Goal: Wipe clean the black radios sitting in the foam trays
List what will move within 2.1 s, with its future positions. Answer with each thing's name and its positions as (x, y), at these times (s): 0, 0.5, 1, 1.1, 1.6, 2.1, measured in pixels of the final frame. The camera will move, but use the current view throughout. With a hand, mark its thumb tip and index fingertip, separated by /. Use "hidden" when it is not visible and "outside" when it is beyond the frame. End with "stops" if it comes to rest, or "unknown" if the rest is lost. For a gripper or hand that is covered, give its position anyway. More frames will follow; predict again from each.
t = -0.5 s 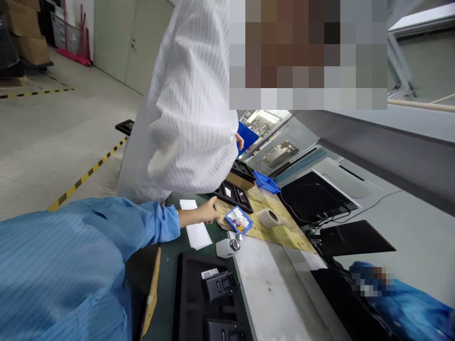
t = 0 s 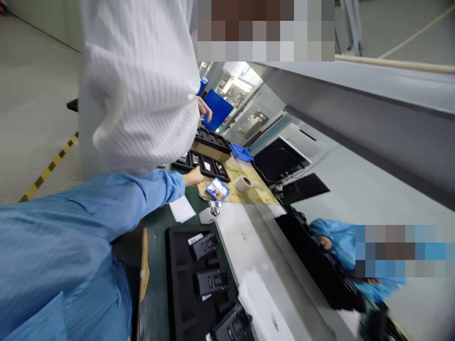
left hand: (209, 176)/(206, 174) (196, 217)/(198, 216) stops

